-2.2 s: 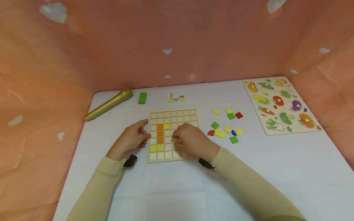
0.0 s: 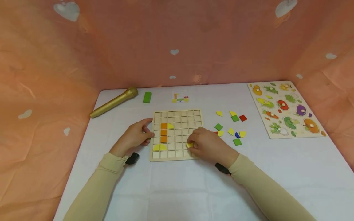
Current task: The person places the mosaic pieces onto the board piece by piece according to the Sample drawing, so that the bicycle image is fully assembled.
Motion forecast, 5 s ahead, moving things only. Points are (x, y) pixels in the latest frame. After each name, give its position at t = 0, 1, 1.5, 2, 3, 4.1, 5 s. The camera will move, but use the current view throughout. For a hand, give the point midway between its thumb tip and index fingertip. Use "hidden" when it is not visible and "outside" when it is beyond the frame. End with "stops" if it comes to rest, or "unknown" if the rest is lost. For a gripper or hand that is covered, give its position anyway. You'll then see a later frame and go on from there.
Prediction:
yellow quarter-circle mosaic piece: (189, 145) (155, 154) stops
yellow quarter-circle mosaic piece: (231, 131) (231, 131) (231, 131) (231, 131) hidden (229, 130) (221, 131)
right hand: (187, 147) (154, 155) (154, 155) (154, 155) (219, 135) (226, 133) (216, 134)

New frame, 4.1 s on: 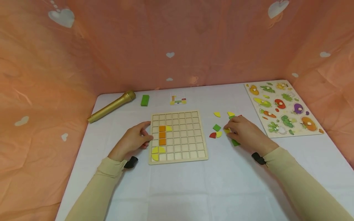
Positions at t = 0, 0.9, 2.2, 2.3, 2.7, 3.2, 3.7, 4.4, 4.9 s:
yellow quarter-circle mosaic piece: (227, 131) (219, 132) (161, 155) stops
right hand: (224, 133) (215, 135) (159, 158) (159, 158) (160, 157) (162, 157) (162, 156) (204, 136) (217, 130)

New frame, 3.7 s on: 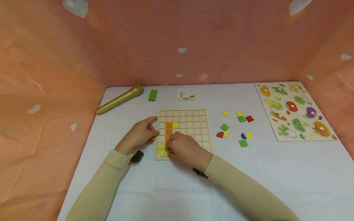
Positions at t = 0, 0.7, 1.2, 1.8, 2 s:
right hand: (168, 152) (212, 135) (224, 129) (221, 128) (219, 128)

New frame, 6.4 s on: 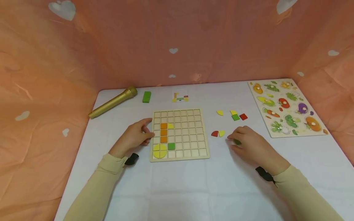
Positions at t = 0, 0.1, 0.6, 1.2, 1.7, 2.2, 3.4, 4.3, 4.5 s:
green square mosaic piece: (237, 142) (237, 142) (240, 142) (240, 142) (230, 142) (192, 142) (179, 145) stops
right hand: (228, 144) (231, 144) (237, 143) (237, 143) (228, 143) (190, 143) (177, 146) stops

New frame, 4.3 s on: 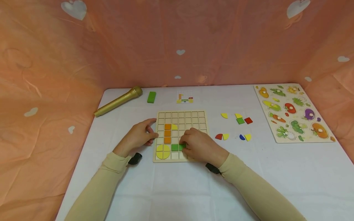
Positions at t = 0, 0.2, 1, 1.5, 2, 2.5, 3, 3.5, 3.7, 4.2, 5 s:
green square mosaic piece: (240, 121) (240, 121) (241, 121) (241, 120) (241, 122) (240, 122) (233, 124) (206, 135) (197, 143) (191, 147) (190, 147)
right hand: (181, 147) (181, 147) (224, 126) (236, 122) (237, 123) (236, 124) (231, 126) (206, 138) (196, 145) (189, 148) (188, 148)

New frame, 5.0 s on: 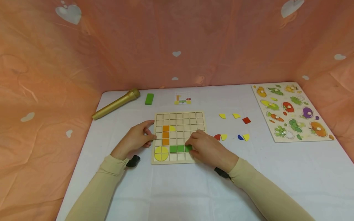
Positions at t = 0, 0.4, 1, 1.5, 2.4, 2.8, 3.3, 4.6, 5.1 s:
red quarter-circle mosaic piece: (217, 137) (217, 137) (217, 137) (217, 137) (212, 133) (197, 138) (195, 140) stops
right hand: (186, 149) (186, 149) (194, 144) (215, 139) (208, 137) (194, 142) (191, 143) (193, 144) (210, 131)

